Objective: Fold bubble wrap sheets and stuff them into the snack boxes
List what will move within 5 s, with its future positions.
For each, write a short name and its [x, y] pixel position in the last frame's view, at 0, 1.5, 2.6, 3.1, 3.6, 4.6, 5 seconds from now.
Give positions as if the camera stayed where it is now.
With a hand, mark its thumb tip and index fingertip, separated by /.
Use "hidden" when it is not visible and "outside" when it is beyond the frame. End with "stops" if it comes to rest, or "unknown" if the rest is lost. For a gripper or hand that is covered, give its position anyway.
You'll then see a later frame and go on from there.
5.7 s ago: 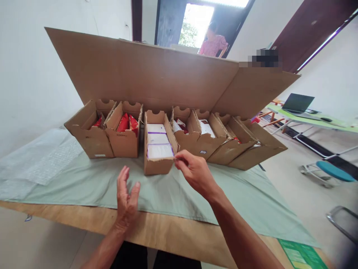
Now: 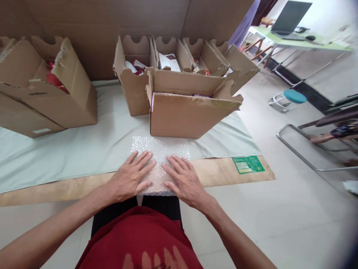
cardboard box of white and purple packs: [189, 106] [189, 106] [189, 106] [189, 106] [189, 106] [108, 133] [186, 159]
bubble wrap sheet: [160, 164] [163, 161] [205, 64] [191, 95] [193, 91] [113, 126] [113, 126]
left hand: [149, 178]/[154, 161] [139, 159]/[135, 153] unknown
right hand: [168, 179]/[165, 163] [187, 156]/[189, 150] [262, 58]/[240, 63] [222, 102]/[211, 105] [222, 85]/[207, 93] [155, 142]/[169, 102] [204, 163]/[223, 132]

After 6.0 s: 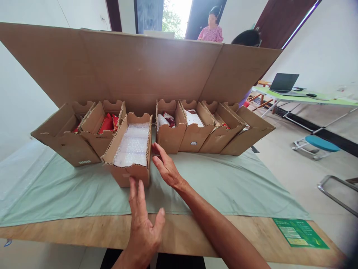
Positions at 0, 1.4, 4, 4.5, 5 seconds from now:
cardboard box of white and purple packs: [131, 152] hidden [140, 128] stops
bubble wrap sheet: hidden hidden outside [139, 251] [186, 201]

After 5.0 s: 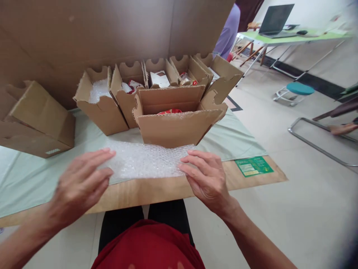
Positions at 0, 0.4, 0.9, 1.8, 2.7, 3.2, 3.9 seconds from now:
bubble wrap sheet: [150, 161] [150, 170] [147, 166] [140, 191] [146, 192] [145, 188] [134, 163]
left hand: [109, 175]/[115, 177] [119, 173]/[124, 164] [115, 163]/[118, 164] [111, 171]/[115, 158] [169, 143]/[170, 126] [115, 166]/[114, 168] [142, 159]/[141, 143]
right hand: [189, 168]/[178, 170] [178, 164]/[173, 160] [179, 163]/[179, 167] [174, 174]/[168, 168] [228, 136]/[234, 128] [171, 156]/[165, 152] [142, 151]/[137, 139]

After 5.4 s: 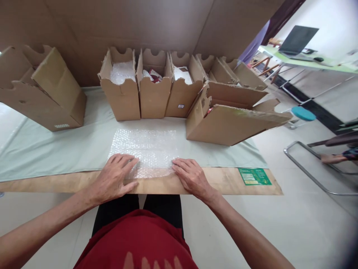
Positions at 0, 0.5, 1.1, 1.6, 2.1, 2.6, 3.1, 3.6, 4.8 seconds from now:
bubble wrap sheet: [144, 152] [152, 153] [152, 151] [152, 151] [161, 159] [156, 162] [151, 147] [153, 156] [171, 173]
left hand: [135, 178]/[139, 161] [124, 152]/[122, 154] [125, 144]/[123, 133] [132, 161]/[137, 153] [136, 141]/[141, 144] [141, 188]/[154, 165] [142, 163]/[144, 147] [141, 169]/[147, 167] [166, 167]/[159, 144]
right hand: [178, 170]/[170, 169] [183, 153]/[182, 148] [183, 147]/[183, 141] [179, 148]/[175, 145] [179, 176]/[178, 167] [174, 176]/[166, 174] [163, 162]/[162, 146] [161, 164]/[157, 164] [172, 185]/[170, 154]

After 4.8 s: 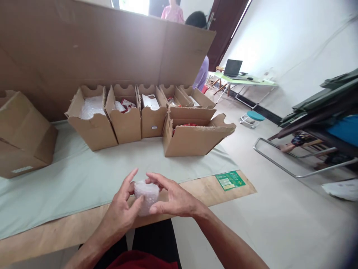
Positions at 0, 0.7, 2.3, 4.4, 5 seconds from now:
cardboard box of red snack bags: [195, 133] [197, 135] [194, 137] [21, 174] [42, 136]
bubble wrap sheet: [145, 197] [248, 114] [210, 131] stops
left hand: [141, 192]/[134, 168] [182, 136]/[188, 139] [183, 145]/[174, 130] [60, 224]/[8, 217] [82, 172]/[57, 158]
right hand: [147, 211]/[144, 177] [249, 117]/[251, 116] [209, 144]/[211, 140] [72, 144]/[63, 123] [96, 172]/[85, 171]

